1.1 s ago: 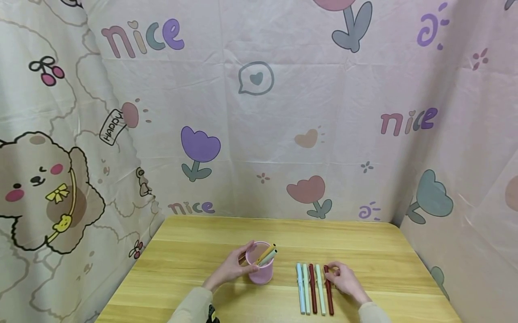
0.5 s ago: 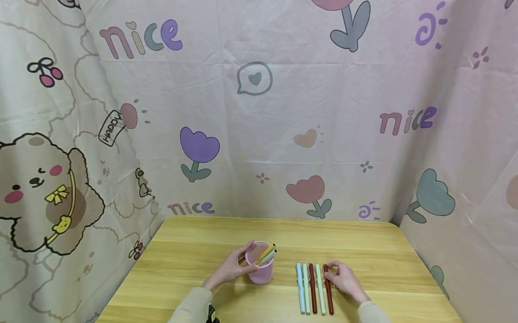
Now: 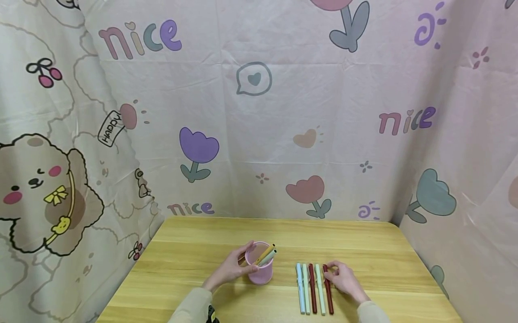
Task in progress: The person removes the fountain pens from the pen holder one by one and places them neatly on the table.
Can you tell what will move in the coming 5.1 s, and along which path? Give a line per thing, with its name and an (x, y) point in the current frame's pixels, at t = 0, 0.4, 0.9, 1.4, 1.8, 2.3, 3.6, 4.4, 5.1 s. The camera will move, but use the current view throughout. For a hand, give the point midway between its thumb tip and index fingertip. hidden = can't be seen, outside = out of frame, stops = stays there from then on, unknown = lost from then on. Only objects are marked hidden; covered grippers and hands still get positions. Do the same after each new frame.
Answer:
right hand: (322, 274) (322, 274) (322, 274) (323, 274) (324, 273) (321, 268) (286, 259) (269, 257) (267, 258)

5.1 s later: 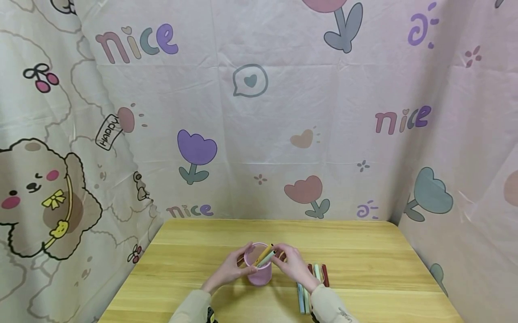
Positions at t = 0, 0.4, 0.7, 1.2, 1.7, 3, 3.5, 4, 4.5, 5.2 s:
pale green fountain pen: (267, 259) (267, 259) (268, 257) (272, 256) (277, 249) (310, 235) (319, 236) (323, 239) (325, 244) (334, 257)
right hand: (265, 258) (266, 258) (268, 256) (274, 253) (283, 247) (320, 231) (329, 231) (334, 233) (336, 241) (343, 245)

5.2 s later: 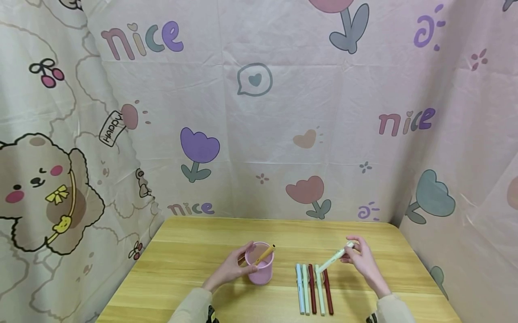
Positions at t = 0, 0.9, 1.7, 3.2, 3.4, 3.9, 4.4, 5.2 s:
pale green fountain pen: (335, 257) (341, 268) (345, 279) (343, 290) (344, 291) (344, 292) (344, 292) (339, 291)
right hand: (344, 246) (342, 249) (340, 259) (336, 272) (336, 274) (336, 274) (335, 275) (330, 274)

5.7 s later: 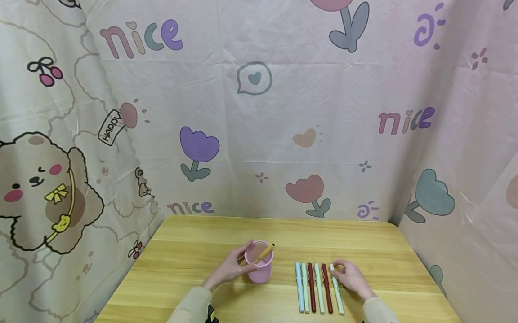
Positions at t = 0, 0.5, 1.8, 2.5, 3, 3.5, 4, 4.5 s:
right hand: (328, 273) (329, 272) (327, 261) (290, 253) (277, 252) (273, 252) stops

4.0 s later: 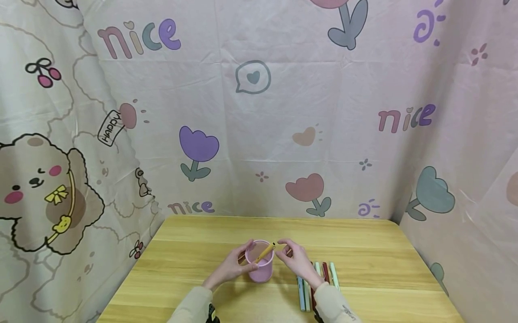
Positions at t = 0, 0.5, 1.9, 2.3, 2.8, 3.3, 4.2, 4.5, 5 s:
yellow fountain pen: (265, 253) (265, 253) (265, 252) (265, 254) (270, 251) (280, 246) (298, 242) (301, 244) (306, 248)
right hand: (272, 250) (271, 253) (267, 251) (267, 252) (272, 244) (284, 238) (304, 234) (305, 235) (309, 240)

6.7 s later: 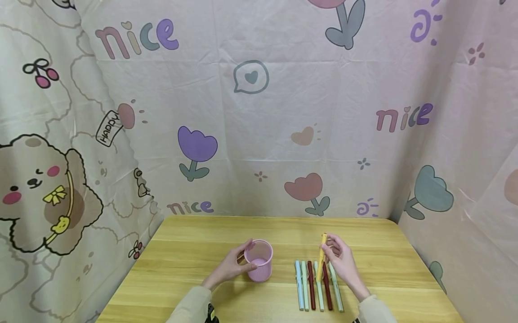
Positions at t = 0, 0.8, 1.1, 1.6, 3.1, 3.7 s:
yellow fountain pen: (321, 257) (326, 259) (332, 259) (344, 265) (348, 285) (346, 286)
right hand: (319, 243) (318, 243) (324, 242) (335, 249) (337, 269) (337, 269)

